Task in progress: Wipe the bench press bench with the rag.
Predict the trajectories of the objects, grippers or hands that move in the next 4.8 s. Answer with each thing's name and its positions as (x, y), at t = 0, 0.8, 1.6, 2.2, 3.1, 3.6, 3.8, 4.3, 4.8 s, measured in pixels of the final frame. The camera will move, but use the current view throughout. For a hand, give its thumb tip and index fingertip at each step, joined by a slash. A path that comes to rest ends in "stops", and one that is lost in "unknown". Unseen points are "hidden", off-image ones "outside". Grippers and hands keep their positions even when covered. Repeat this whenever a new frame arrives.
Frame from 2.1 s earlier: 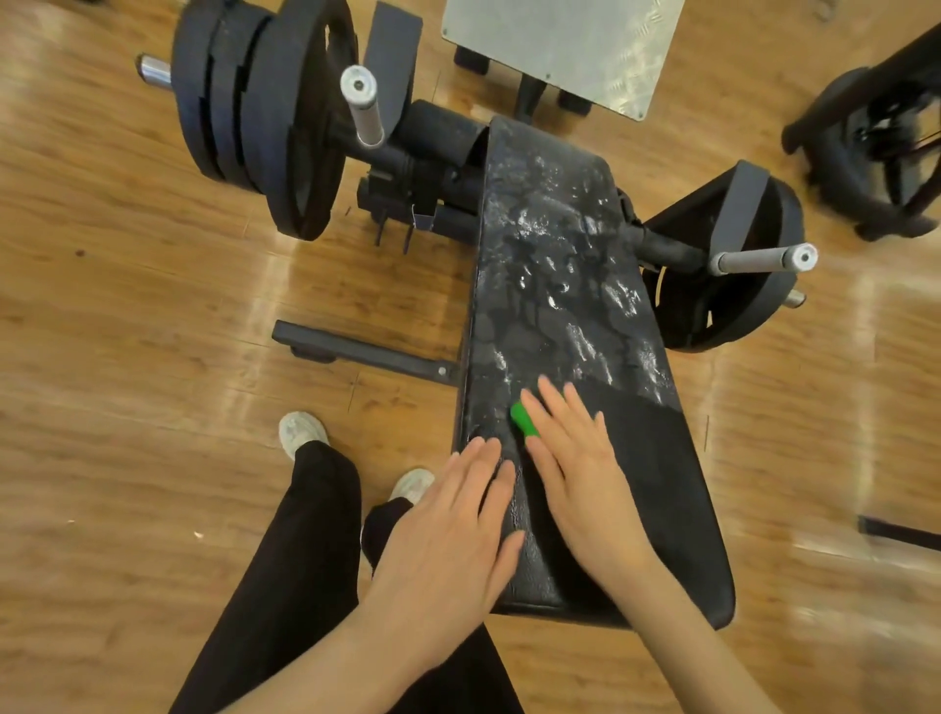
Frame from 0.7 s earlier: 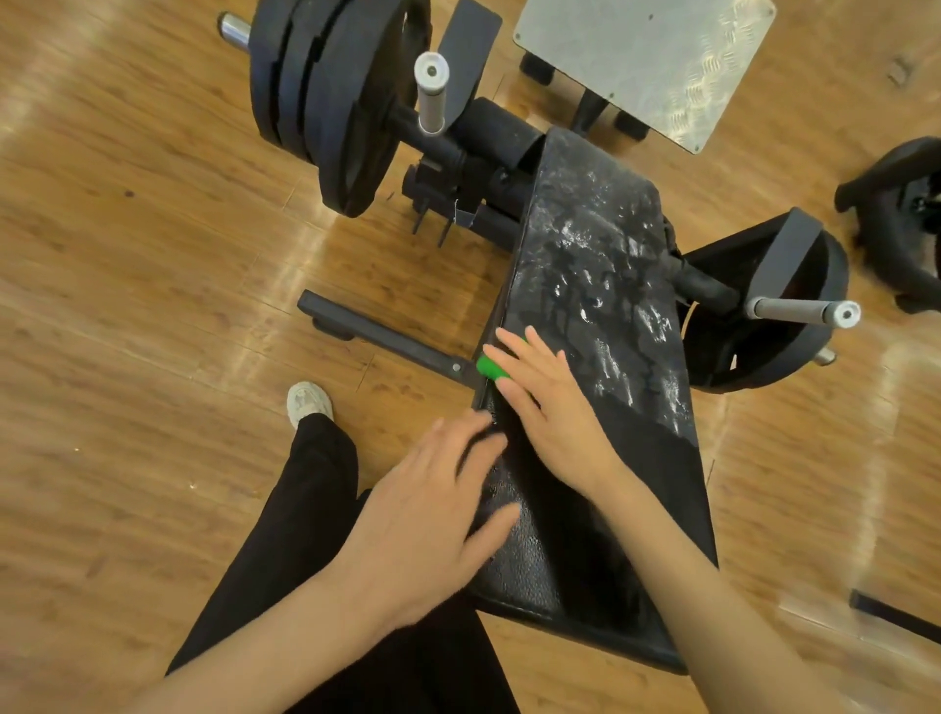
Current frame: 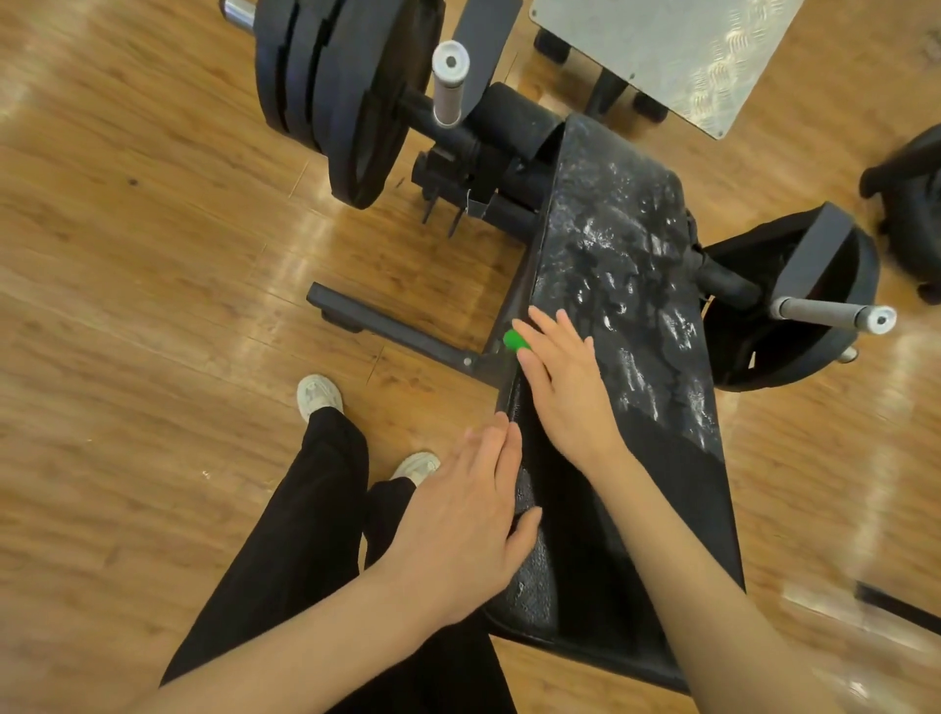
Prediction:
green rag: (535, 343) (568, 349) (602, 362) (603, 381) (635, 348) (647, 392) (649, 390) (664, 377) (672, 433)
left hand: (534, 506)/(504, 438) (541, 432)/(533, 364) (559, 383)/(557, 346) (563, 381)/(559, 350) (586, 383)/(595, 351) (591, 379)/(606, 353) (593, 379)/(606, 354) (591, 378)/(609, 352) (620, 382)/(629, 363)
right hand: (524, 348)/(513, 319) (555, 358)/(552, 322) (586, 373)/(594, 339) (588, 386)/(597, 359) (618, 355)/(628, 331) (629, 403)/(637, 373) (636, 395)/(642, 370) (644, 386)/(651, 357) (652, 443)/(657, 413)

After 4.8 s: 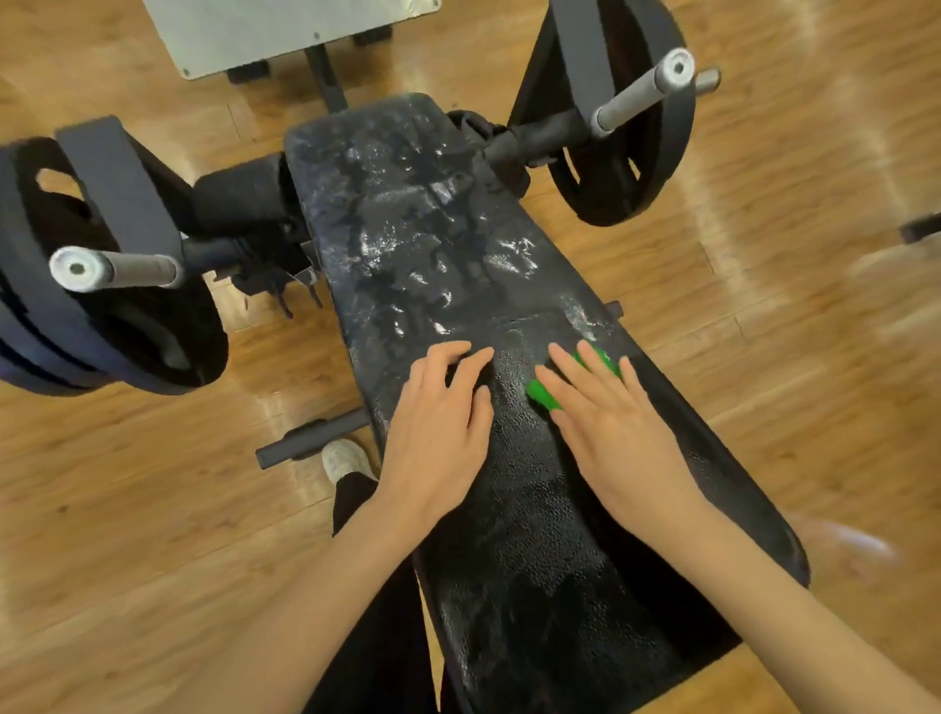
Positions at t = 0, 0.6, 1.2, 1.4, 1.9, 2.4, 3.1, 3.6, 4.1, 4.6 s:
green rag: (570, 378) (547, 313) (587, 361) (568, 309) (603, 355) (574, 305) (597, 303) (555, 260) (545, 255) (554, 292)
left hand: (481, 389)/(483, 352) (497, 392)/(501, 357) (498, 392)/(504, 357) (519, 375)/(523, 339) (523, 374)/(528, 337) (527, 374)/(530, 339) (525, 375)/(531, 341) (486, 375)/(490, 338) (465, 381)/(477, 353) (464, 381)/(476, 353)
right hand: (560, 407)/(545, 371) (531, 335)/(531, 309) (564, 381)/(560, 353) (553, 330)/(550, 309) (573, 380)/(579, 339) (558, 322)/(568, 292) (583, 317)/(593, 295) (539, 273)/(552, 243) (533, 262)/(540, 232) (541, 315)/(549, 279)

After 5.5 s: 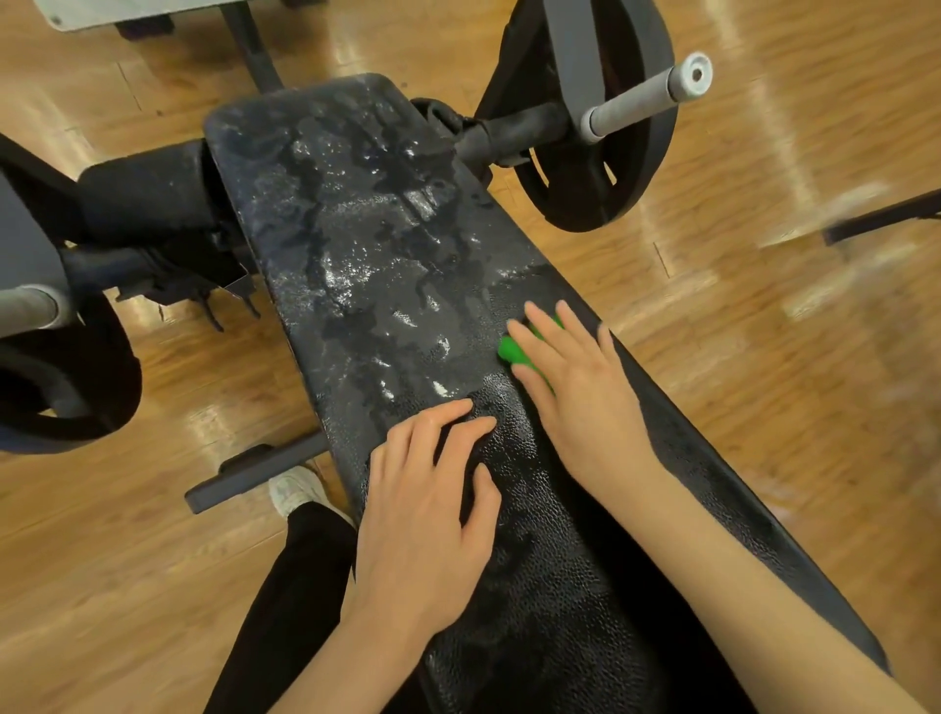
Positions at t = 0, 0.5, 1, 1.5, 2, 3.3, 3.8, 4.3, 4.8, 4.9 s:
green rag: (535, 345) (497, 299) (495, 342) (495, 390) (458, 334) (462, 402) (396, 349) (408, 416) (395, 382) (351, 378)
left hand: (480, 467)/(489, 423) (477, 462)/(489, 423) (479, 481)/(482, 428) (473, 494)/(470, 435) (457, 528)/(443, 460) (441, 542)/(418, 472) (435, 560)/(408, 489) stops
right hand: (519, 361)/(516, 318) (487, 316)/(472, 277) (488, 371)/(468, 326) (495, 427)/(471, 381) (451, 356)/(432, 314) (461, 435)/(441, 388) (391, 374)/(371, 329) (412, 442)/(375, 398) (391, 399)/(361, 361) (349, 397)/(321, 361)

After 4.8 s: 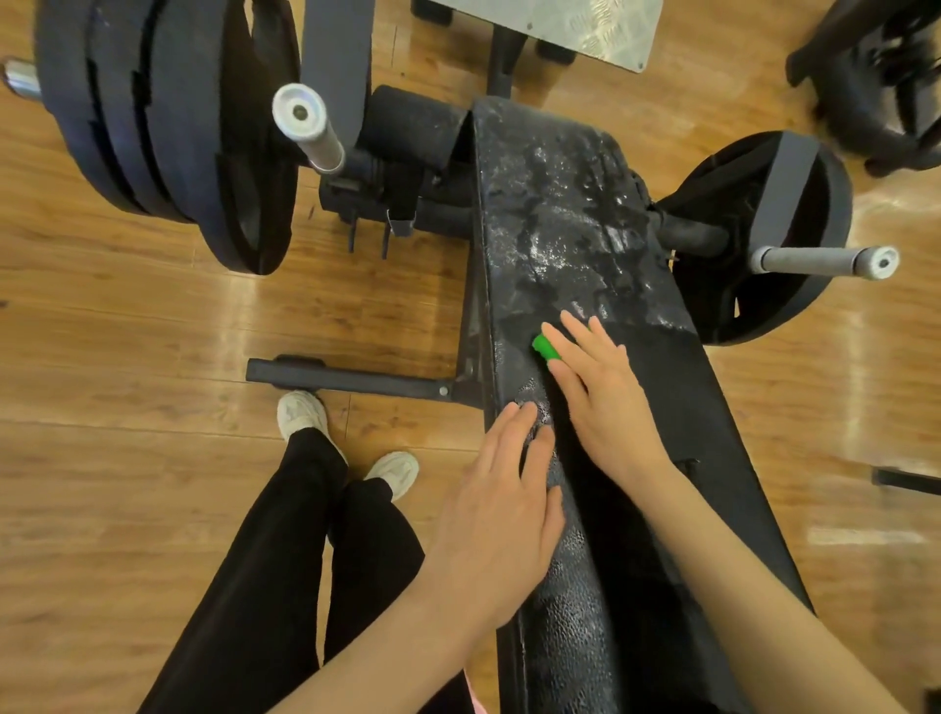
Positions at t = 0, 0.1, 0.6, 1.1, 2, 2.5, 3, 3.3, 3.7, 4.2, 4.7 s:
green rag: (563, 346) (534, 325) (529, 391) (513, 343) (498, 321) (527, 316) (529, 275) (543, 295) (565, 301) (584, 284) (605, 331)
left hand: (554, 482)/(541, 433) (553, 482)/(540, 429) (537, 505)/(513, 441) (523, 446)/(468, 351) (524, 453)/(486, 360) (498, 339)/(493, 288) (509, 344)/(498, 297) (508, 342)/(496, 295) (511, 345)/(498, 298) (554, 346)/(553, 290) (569, 339)/(555, 302)
right hand: (556, 356)/(544, 318) (528, 336)/(516, 301) (529, 417)/(504, 373) (510, 357)/(493, 320) (488, 332)/(480, 306) (517, 328)/(512, 290) (517, 289)/(513, 259) (531, 307)/(533, 276) (551, 313)/(554, 282) (572, 302)/(570, 273) (591, 348)/(590, 314)

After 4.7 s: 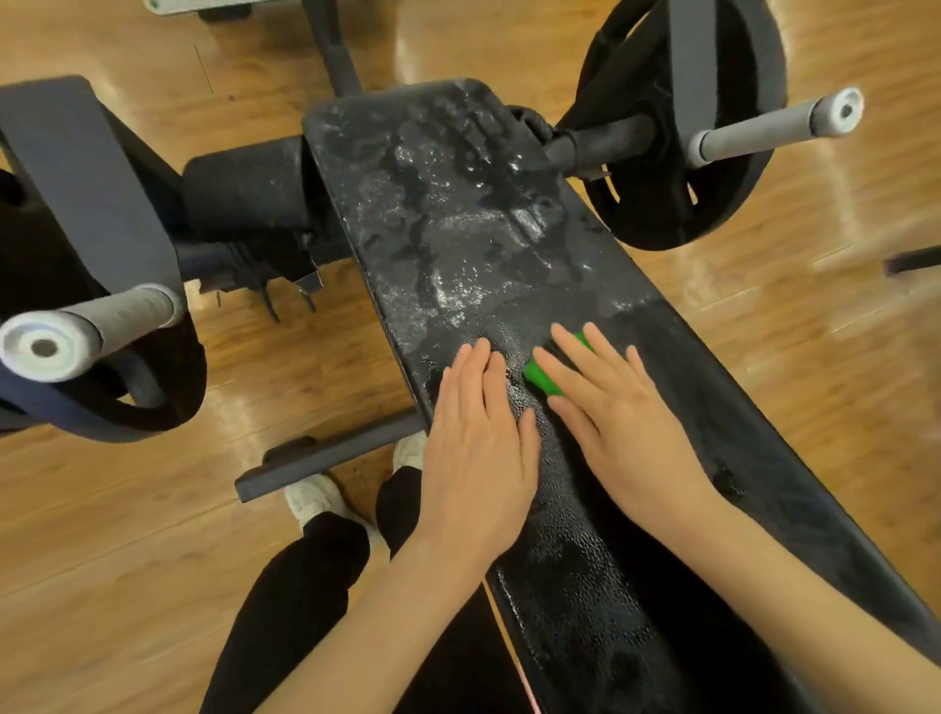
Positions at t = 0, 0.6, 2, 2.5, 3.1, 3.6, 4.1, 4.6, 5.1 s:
green rag: (560, 364) (551, 324) (572, 282) (597, 306) (604, 294) (612, 288) (651, 337) (632, 287) (624, 249)
left hand: (523, 403)/(490, 354) (521, 401)/(491, 354) (557, 378)/(534, 331) (558, 379)/(539, 333) (560, 375)/(537, 329) (567, 376)/(548, 325) (568, 375)/(551, 326) (572, 376)/(554, 325) (575, 378)/(560, 326)
right hand: (554, 394)/(536, 349) (541, 340)/(531, 303) (567, 299)/(556, 261) (593, 335)/(583, 291) (596, 308)/(583, 273) (606, 308)/(596, 270) (633, 366)/(619, 327) (622, 299)/(617, 258) (618, 257)/(613, 225)

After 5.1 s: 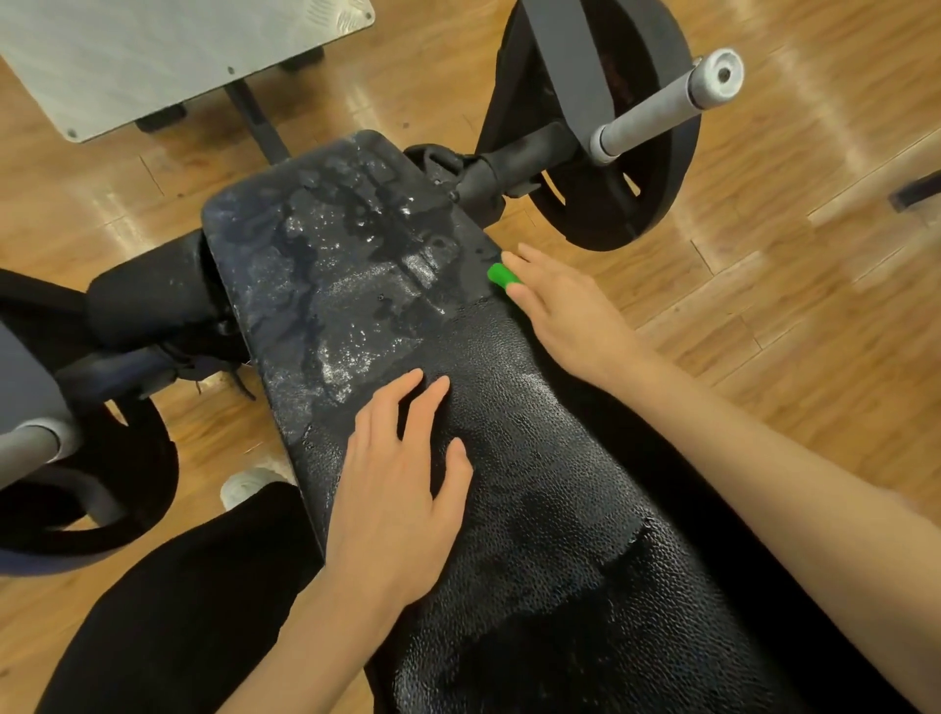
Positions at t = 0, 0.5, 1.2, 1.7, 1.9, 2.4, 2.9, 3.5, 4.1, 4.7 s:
green rag: (519, 275) (511, 302) (458, 270) (452, 330) (433, 288) (406, 297) (405, 357) (355, 309) (364, 383) (322, 325)
left hand: (460, 441)/(448, 380) (460, 441)/(446, 383) (456, 438)/(443, 381) (450, 439)/(433, 383) (430, 445)/(411, 390) (402, 467)/(381, 415) (398, 465)/(381, 412) (398, 462)/(378, 413) (388, 507)/(363, 447) (384, 506)/(359, 446)
right hand: (511, 286)/(505, 251) (506, 314)/(492, 275) (451, 291)/(436, 256) (444, 353)/(432, 323) (421, 308)/(411, 280) (397, 321)/(391, 293) (396, 388)/(383, 355) (352, 328)/(329, 292) (367, 416)/(341, 386) (319, 347)/(300, 323)

